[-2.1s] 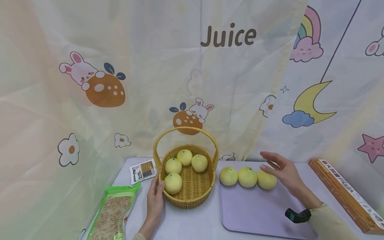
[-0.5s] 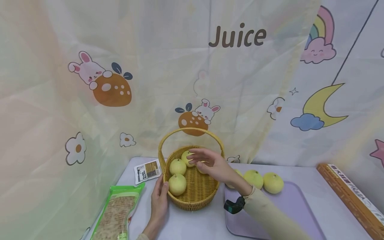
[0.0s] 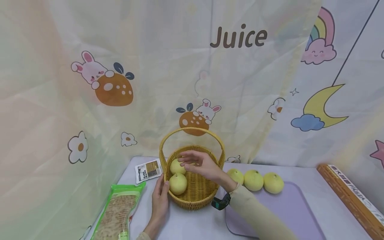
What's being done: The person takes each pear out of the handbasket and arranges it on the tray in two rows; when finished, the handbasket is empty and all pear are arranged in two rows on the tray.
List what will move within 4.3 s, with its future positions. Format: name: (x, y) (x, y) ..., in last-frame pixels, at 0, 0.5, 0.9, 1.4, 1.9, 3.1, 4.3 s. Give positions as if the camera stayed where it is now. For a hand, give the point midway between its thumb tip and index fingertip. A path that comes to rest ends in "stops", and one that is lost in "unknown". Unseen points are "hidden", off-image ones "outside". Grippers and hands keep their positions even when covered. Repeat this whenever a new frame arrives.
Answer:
pale yellow pear: (178, 184) (178, 184) (178, 184) (178, 184) (179, 185) (179, 187) (187, 177)
right hand: (182, 162) (177, 172) (176, 174) (177, 178) (178, 181) (178, 185) (183, 174)

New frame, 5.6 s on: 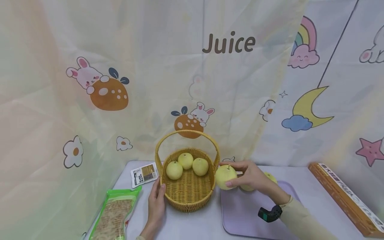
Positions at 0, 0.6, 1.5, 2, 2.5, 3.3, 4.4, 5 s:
pale yellow pear: (226, 177) (257, 171) (286, 170) (288, 176) (287, 182) stops
right hand: (225, 174) (256, 166) (286, 165) (289, 172) (287, 178) (286, 179) (286, 168) (259, 163)

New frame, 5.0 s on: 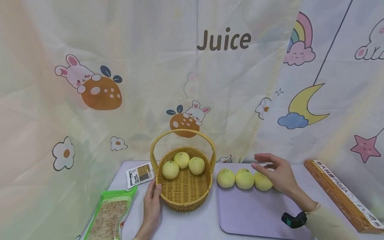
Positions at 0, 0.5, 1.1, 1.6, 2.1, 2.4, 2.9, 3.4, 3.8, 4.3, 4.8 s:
pale yellow pear: (170, 170) (170, 170) (170, 170) (170, 170) (170, 171) (170, 172) (170, 175) (170, 176) (172, 176) (178, 175) (197, 180)
right hand: (256, 161) (213, 173) (184, 163) (174, 161) (168, 166) (167, 168) (167, 172) (166, 178) (167, 176) (172, 175) (193, 178)

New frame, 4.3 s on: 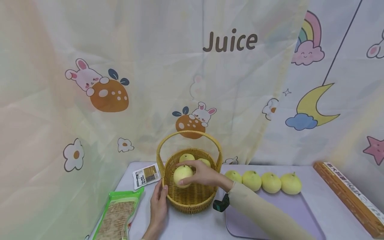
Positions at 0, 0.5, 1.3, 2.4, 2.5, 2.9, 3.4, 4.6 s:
pale yellow pear: (184, 177) (203, 182) (245, 189) (238, 199) (238, 199) (237, 199) stops
right hand: (178, 176) (199, 180) (243, 187) (236, 198) (236, 198) (234, 198) stops

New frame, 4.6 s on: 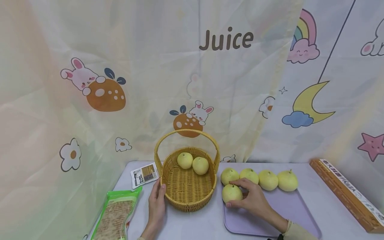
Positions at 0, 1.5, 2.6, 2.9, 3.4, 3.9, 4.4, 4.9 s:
right hand: (230, 195) (192, 163) (183, 157) (184, 158) (184, 161) (181, 165) (179, 165) (176, 160)

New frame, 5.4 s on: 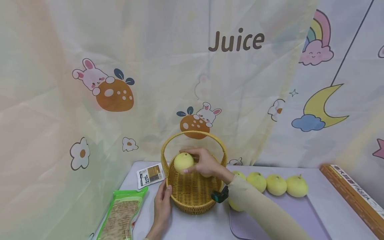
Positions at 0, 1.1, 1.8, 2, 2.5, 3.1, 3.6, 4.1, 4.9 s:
pale yellow pear: (184, 163) (193, 174) (215, 176) (225, 181) (242, 185) (261, 188) (263, 197) (261, 200) (262, 201)
right hand: (182, 163) (191, 173) (213, 175) (223, 178) (240, 181) (258, 186) (261, 195) (260, 200) (260, 202)

